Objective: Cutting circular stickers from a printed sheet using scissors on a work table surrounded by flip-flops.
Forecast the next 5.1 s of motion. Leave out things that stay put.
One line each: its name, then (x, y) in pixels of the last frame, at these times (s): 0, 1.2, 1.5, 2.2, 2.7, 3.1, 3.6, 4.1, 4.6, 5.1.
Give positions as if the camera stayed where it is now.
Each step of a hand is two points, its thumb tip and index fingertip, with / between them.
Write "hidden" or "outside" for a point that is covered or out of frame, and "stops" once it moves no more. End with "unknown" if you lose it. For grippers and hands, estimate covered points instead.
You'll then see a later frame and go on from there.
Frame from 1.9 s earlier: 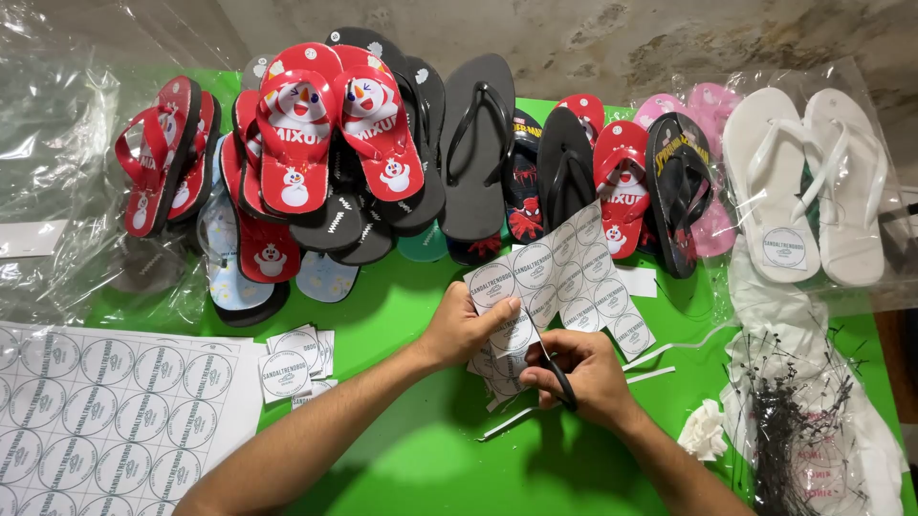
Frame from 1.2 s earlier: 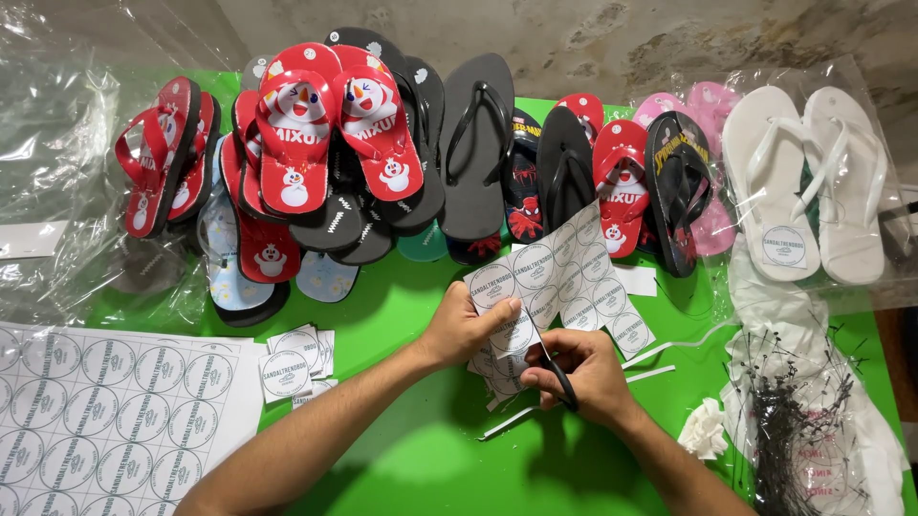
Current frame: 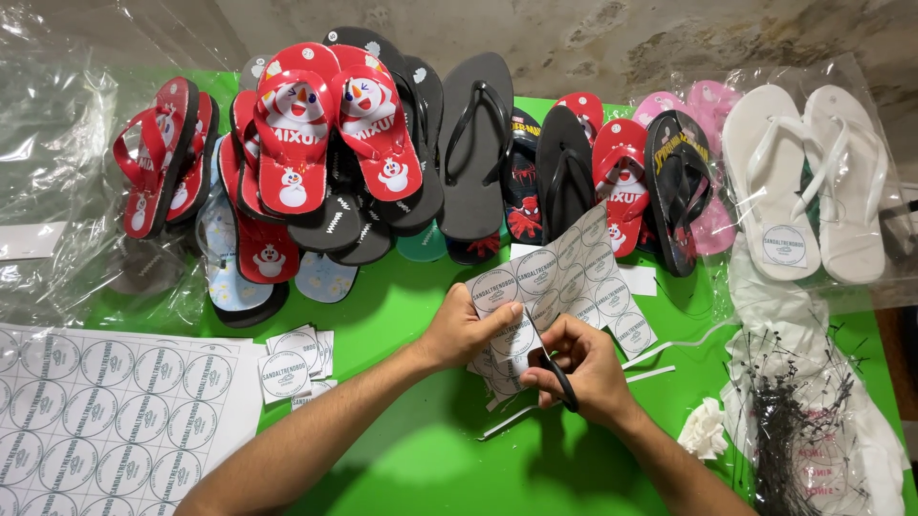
black-handled scissors: (549, 361) (549, 361) (549, 359) (546, 358) (544, 365) (541, 377) (533, 382) stops
partly cut sheet of round stickers: (561, 282) (562, 283) (562, 283) (562, 273) (566, 268) (566, 268) (578, 281) (586, 268) (568, 220) (535, 180)
left hand: (519, 305)/(505, 317) (520, 310)/(507, 321) (521, 307)/(504, 319) (518, 310)/(504, 317) (520, 314)/(520, 308) (511, 307)/(503, 258) (500, 280)/(494, 267) (491, 294)/(508, 264) (467, 264)/(464, 264) (495, 275)/(469, 247)
right hand: (521, 379)/(548, 351) (522, 378)/(548, 352) (522, 377)/(548, 352) (520, 376)/(547, 350) (516, 376)/(544, 354) (512, 392)/(538, 365) (507, 399)/(536, 373) stops

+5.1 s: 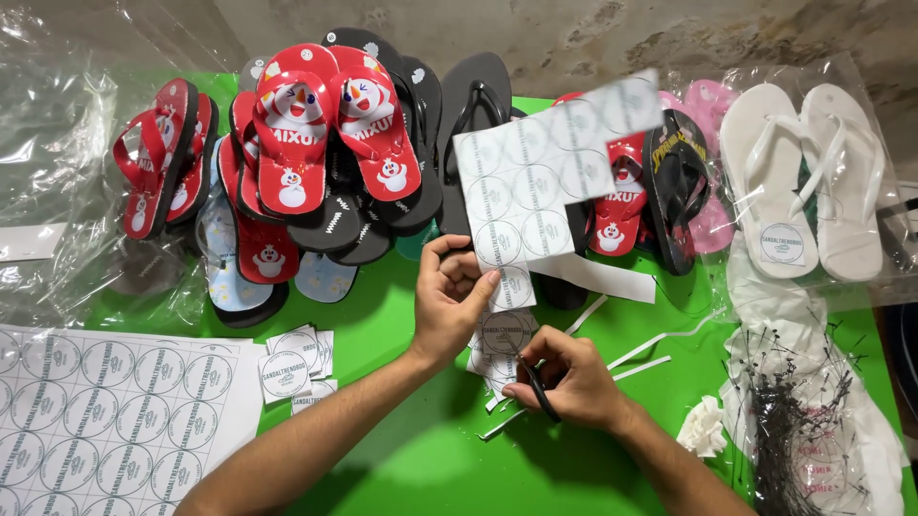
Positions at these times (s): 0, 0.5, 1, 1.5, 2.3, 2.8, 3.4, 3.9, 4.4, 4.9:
black-handled scissors: (534, 380) (557, 352) (590, 333) (590, 328) (599, 324) (596, 326) (610, 333) (553, 374) (562, 347) (568, 338)
partly cut sheet of round stickers: (534, 179) (524, 204) (538, 223) (513, 237) (498, 256) (483, 233) (478, 238) (480, 234) (488, 217) (492, 218)
left hand: (494, 274)/(469, 246) (517, 299)/(487, 287) (525, 311)/(496, 336) (516, 297)/(512, 310) (530, 289)/(517, 269) (526, 297)/(529, 311) (522, 301)/(532, 311) (525, 300)/(503, 337) (541, 284)/(524, 326) (560, 265)/(549, 315)
right hand: (505, 393)/(532, 370) (526, 351)/(545, 332) (560, 332)/(583, 315) (562, 328)/(583, 309) (575, 312)/(606, 304) (568, 317)/(599, 304) (580, 320)/(622, 305) (520, 385)/(541, 347) (531, 353)/(544, 316) (533, 337)/(551, 311)

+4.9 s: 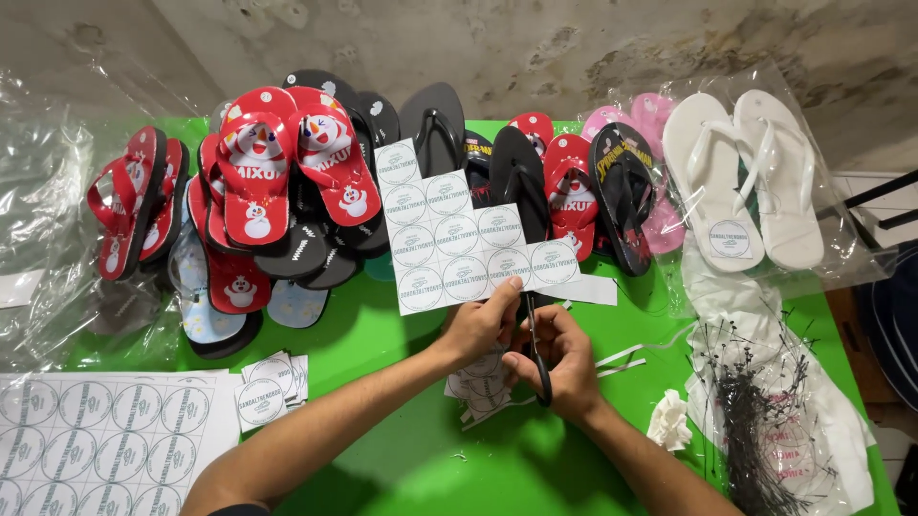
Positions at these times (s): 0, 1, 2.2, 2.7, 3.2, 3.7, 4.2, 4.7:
left hand: (524, 282)/(519, 332) (527, 304)/(523, 332) (526, 306)/(524, 334) (524, 306)/(531, 322) (525, 305)/(530, 333) (525, 304)/(528, 330) (521, 301)/(535, 313) (521, 300)/(532, 318)

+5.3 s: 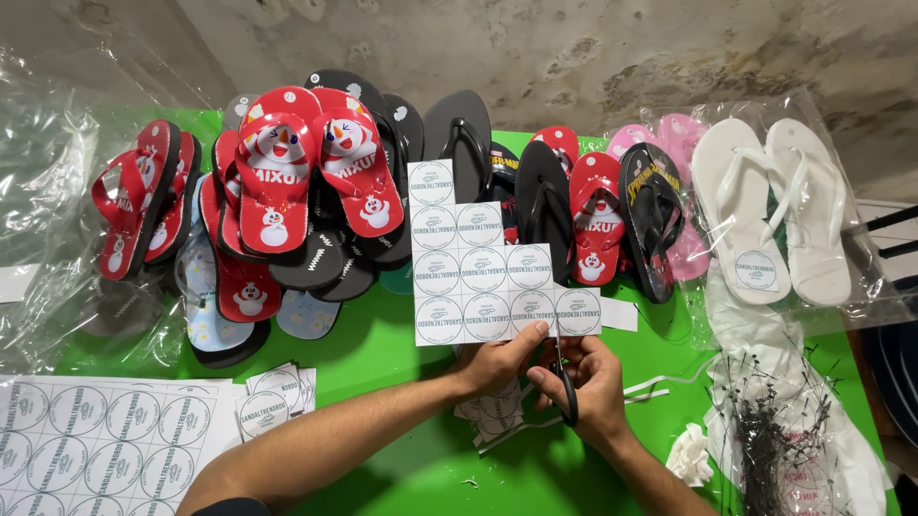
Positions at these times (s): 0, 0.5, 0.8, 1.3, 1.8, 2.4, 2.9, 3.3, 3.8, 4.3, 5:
left hand: (542, 321)/(561, 335) (541, 318)/(561, 322) (541, 319)/(561, 322) (541, 319)/(562, 321) (540, 320)/(560, 319) (541, 321)/(560, 315) (543, 323)/(564, 331) (544, 323)/(561, 339) (543, 322)/(555, 342) (544, 324)/(550, 351) (549, 328)/(565, 346)

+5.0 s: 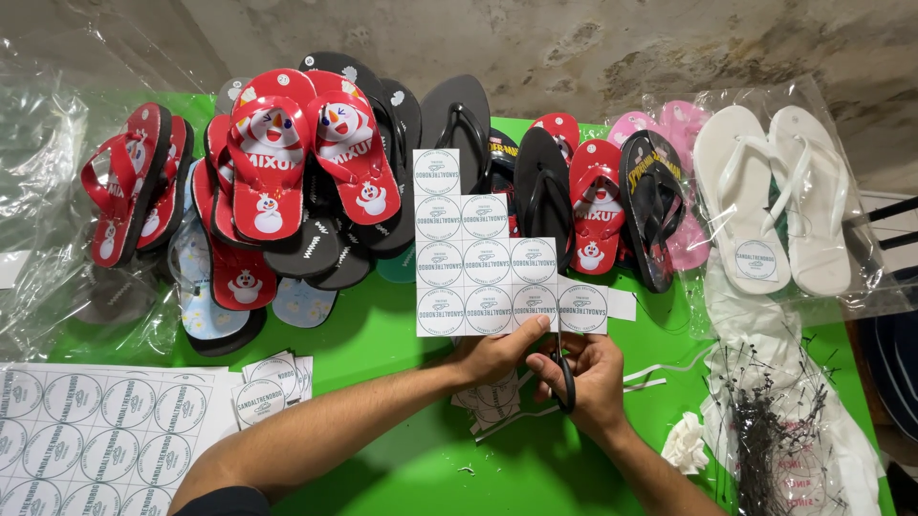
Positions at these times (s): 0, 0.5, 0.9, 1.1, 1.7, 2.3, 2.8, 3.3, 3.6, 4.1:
left hand: (548, 318)/(564, 335) (549, 320)/(559, 350) (549, 318)/(558, 354) (549, 319)/(557, 350) (550, 321)/(564, 352) (551, 322)/(555, 361) (551, 321)/(556, 360) (551, 321)/(554, 365) (552, 321)/(557, 359) (553, 326)/(560, 356)
right hand: (530, 361)/(538, 333) (528, 359)/(538, 339) (527, 360)/(540, 339) (528, 361)/(540, 339) (529, 357)/(536, 338) (528, 357)/(535, 348) (528, 358)/(534, 351) (527, 358)/(534, 347) (528, 357)/(536, 341) (532, 363)/(543, 339)

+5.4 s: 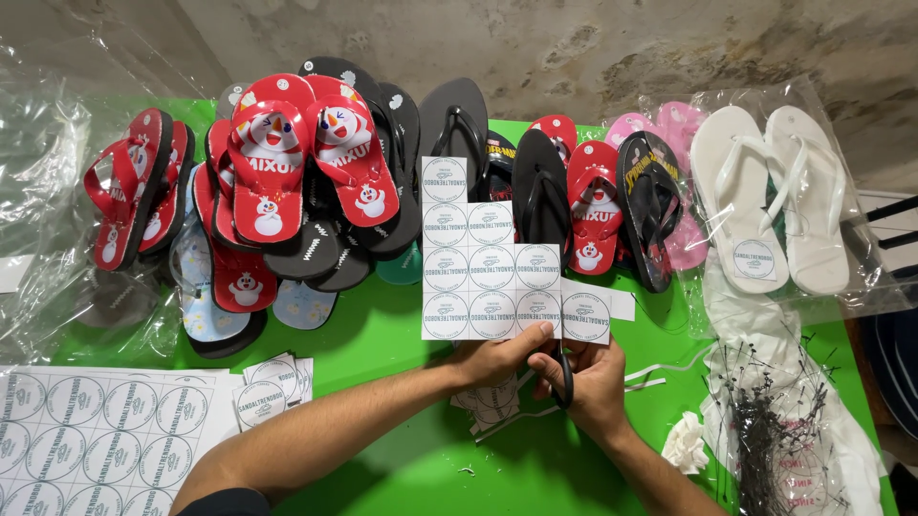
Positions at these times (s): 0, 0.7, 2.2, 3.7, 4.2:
partly cut sheet of round stickers: (489, 265) (492, 267) (491, 262) (496, 247) (530, 245)
left hand: (553, 325)/(556, 366) (555, 328)/(555, 367) (536, 317)/(518, 345) (515, 309)/(515, 336) (524, 307)/(523, 290)
right hand: (531, 361)/(547, 337) (533, 360)/(548, 340) (532, 363)/(553, 336) (556, 398)/(545, 368) (542, 384)/(542, 358)

